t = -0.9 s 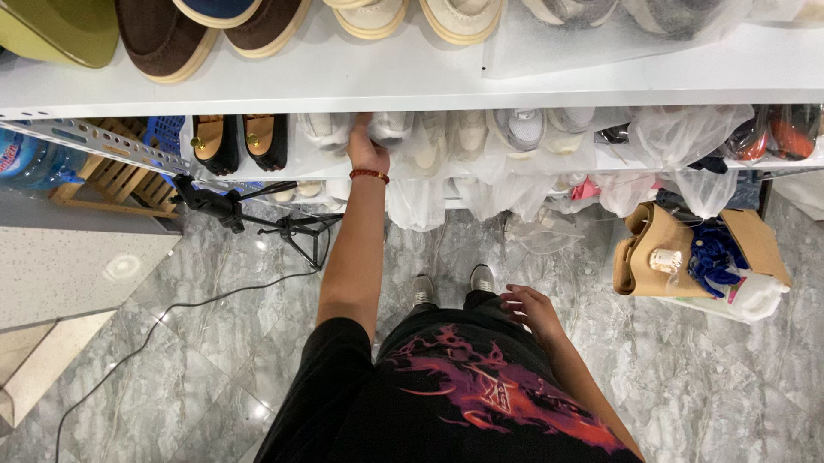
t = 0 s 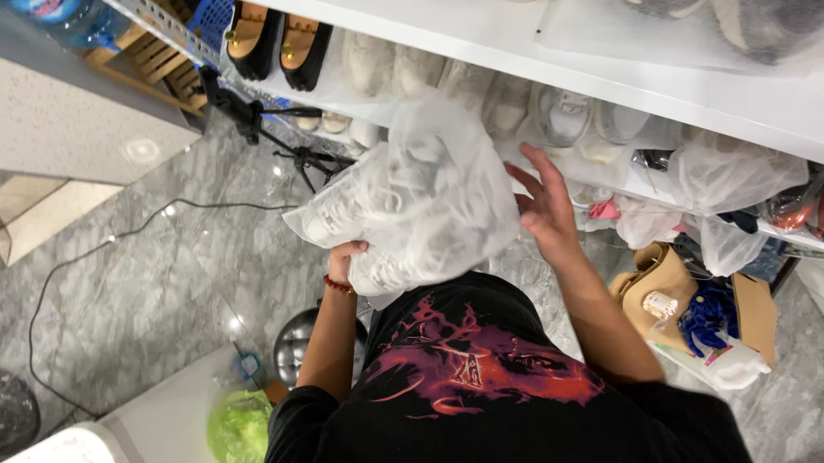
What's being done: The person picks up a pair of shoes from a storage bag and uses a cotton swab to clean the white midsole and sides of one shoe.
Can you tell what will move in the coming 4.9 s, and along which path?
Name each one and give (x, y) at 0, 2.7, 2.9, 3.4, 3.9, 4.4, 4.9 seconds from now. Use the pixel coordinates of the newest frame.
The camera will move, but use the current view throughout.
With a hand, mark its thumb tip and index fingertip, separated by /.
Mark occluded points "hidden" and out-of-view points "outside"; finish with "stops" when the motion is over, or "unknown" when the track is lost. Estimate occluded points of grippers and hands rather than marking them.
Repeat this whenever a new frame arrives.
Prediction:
translucent white shoe bag: (418, 199) (386, 208) (385, 206) (380, 216) (370, 215) (375, 214) (406, 240)
white New Balance sneaker: (418, 255) (375, 265) (370, 260) (368, 268) (358, 272) (359, 266) (378, 283)
white New Balance sneaker: (367, 199) (320, 217) (320, 211) (312, 222) (299, 226) (303, 218) (342, 224)
left hand: (363, 246)/(372, 220) (326, 264)/(336, 259) (322, 260)/(334, 253) (318, 272)/(328, 255) (307, 282)/(319, 259) (307, 271)/(320, 252) (324, 268)/(337, 236)

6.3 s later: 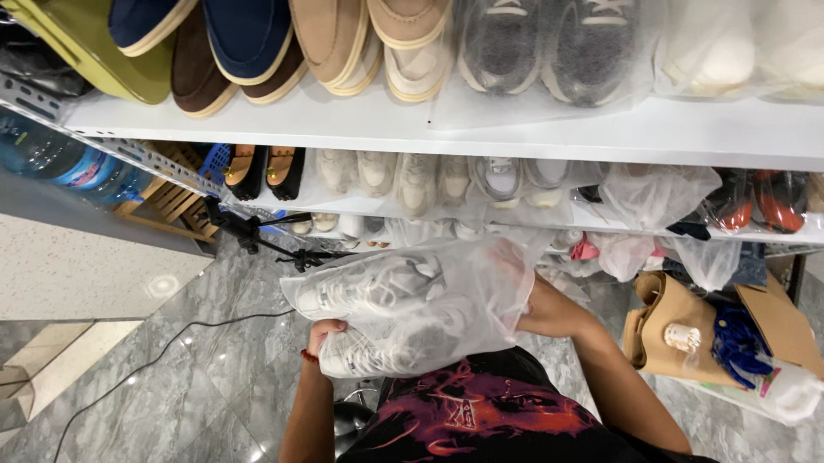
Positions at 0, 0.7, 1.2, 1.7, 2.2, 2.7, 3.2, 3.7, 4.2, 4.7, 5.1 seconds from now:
translucent white shoe bag: (415, 302) (415, 313) (451, 305) (464, 302) (494, 291) (440, 281) (416, 263) (416, 265) (427, 264) (458, 269) (392, 273)
white New Balance sneaker: (397, 347) (391, 359) (393, 367) (406, 347) (444, 320) (426, 321) (428, 293) (452, 311) (467, 319) (494, 314) (535, 328)
white New Balance sneaker: (371, 286) (365, 299) (379, 303) (398, 285) (442, 263) (424, 264) (427, 235) (446, 252) (464, 254) (496, 255) (532, 267)
left hand: (344, 323)/(354, 297) (335, 342)/(343, 318) (353, 344)/(366, 317) (361, 323)/(368, 303) (373, 281)/(377, 278) (377, 280)/(384, 279) (341, 261)/(349, 265) (336, 266)/(332, 274) (340, 223)/(343, 231) (372, 263)/(371, 267) (301, 248)/(304, 252)
right hand: (503, 326)/(492, 265) (478, 319)/(467, 297) (461, 333)/(450, 299) (469, 314)/(463, 289) (490, 313)/(486, 281) (485, 306)/(487, 295) (472, 309)/(466, 258) (502, 316)/(484, 281) (535, 319)/(524, 298) (549, 319)/(540, 290) (593, 314)/(586, 297)

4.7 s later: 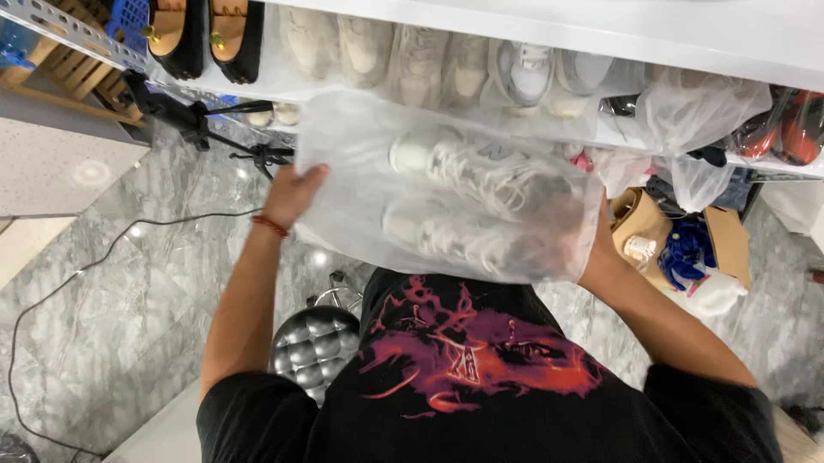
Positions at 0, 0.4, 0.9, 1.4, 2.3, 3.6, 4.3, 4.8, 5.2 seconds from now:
translucent white shoe bag: (444, 193) (355, 189) (379, 152) (374, 162) (311, 67) (603, 34) stops
white New Balance sneaker: (470, 240) (515, 258) (495, 245) (513, 251) (521, 238) (535, 208) (517, 220) (534, 221) (502, 212)
white New Balance sneaker: (479, 174) (520, 190) (509, 181) (546, 193) (583, 191) (505, 113) (549, 165) (572, 155) (559, 164)
left hand: (329, 174)/(327, 179) (233, 150)/(238, 155) (339, 171)/(341, 131) (291, 130)/(288, 108) outside (513, 256)/(503, 198) (507, 277)/(505, 226) (525, 277)/(520, 232) (491, 169)/(519, 167)
right hand: (529, 249)/(524, 217) (579, 246)/(576, 228) (553, 243)/(553, 226) (575, 261)/(578, 245) (579, 275)/(592, 266) (535, 234)/(531, 221) (544, 258)/(542, 245) (575, 254)/(576, 242) (561, 262)/(568, 249)

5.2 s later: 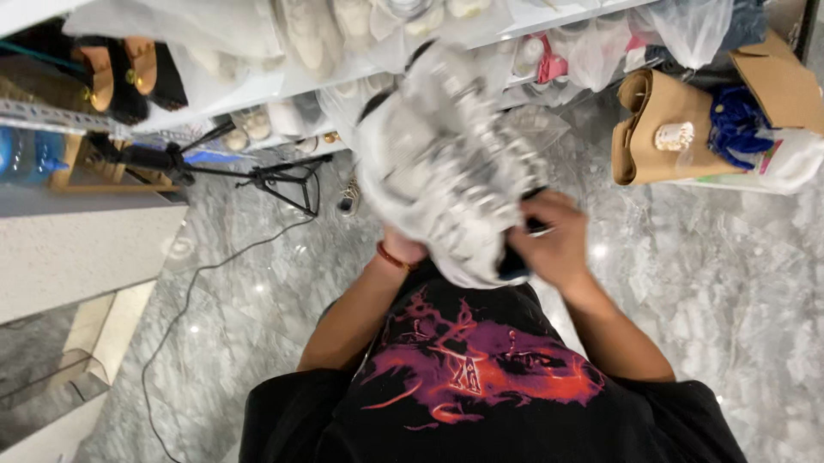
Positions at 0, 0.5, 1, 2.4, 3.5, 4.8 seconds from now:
white New Balance sneaker: (431, 199) (409, 287) (404, 253) (322, 278) (296, 285) (309, 183)
white New Balance sneaker: (476, 122) (461, 205) (485, 178) (302, 219) (369, 130) (307, 47)
left hand: (392, 168)/(439, 140) (395, 215)/(460, 199) (402, 189)/(464, 192) (275, 223)/(343, 196) (249, 257)/(281, 243) (242, 196)/(291, 166)
right hand: (517, 225)/(520, 209) (515, 245)/(524, 224) (439, 248)/(438, 241) (390, 269)/(381, 241) (432, 187)/(433, 181) (363, 174)/(352, 165)

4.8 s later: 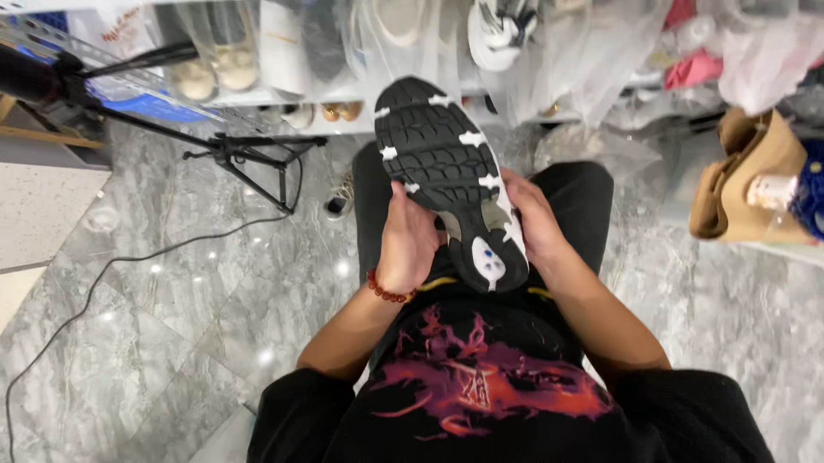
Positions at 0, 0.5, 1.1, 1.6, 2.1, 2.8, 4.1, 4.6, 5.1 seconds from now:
white New Balance sneaker: (448, 180) (509, 179) (583, 197) (582, 204) (512, 210) (436, 195) (477, 212) (477, 206) (462, 200)
left hand: (393, 181)/(433, 158) (462, 180)/(494, 164) (547, 182)/(580, 176) (552, 184)/(573, 177) (492, 202)/(503, 190) (418, 201)/(443, 179) (456, 213)/(476, 202) (458, 208)/(473, 197) (445, 202)/(457, 193)
right hand: (510, 183)/(483, 170) (561, 191)/(533, 187) (645, 223)/(604, 200) (634, 223)/(597, 208) (559, 224)/(578, 203) (674, 236)/(668, 232) (761, 163)/(788, 193) (760, 184)/(781, 204) (769, 198)/(760, 198)

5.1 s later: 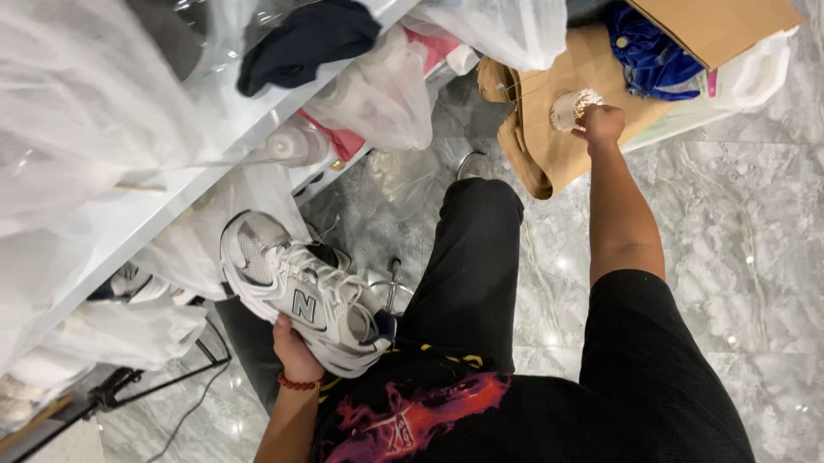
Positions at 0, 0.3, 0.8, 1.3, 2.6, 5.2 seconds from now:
white New Balance sneaker: (304, 293) (303, 295) (308, 300) (301, 300) (293, 272) (241, 312)
cotton swab: hidden hidden hidden (592, 125) (398, 189) hidden
left hand: (280, 314)/(301, 286) (276, 316)/(299, 289) (280, 319)/(301, 292) (271, 316)/(296, 288) (261, 298)/(285, 258) (193, 343)/(229, 281)
right hand: (584, 99)/(579, 100) (574, 107)/(574, 99) (553, 117)/(555, 111) (600, 122)/(599, 115) (404, 196)/(400, 199) unknown

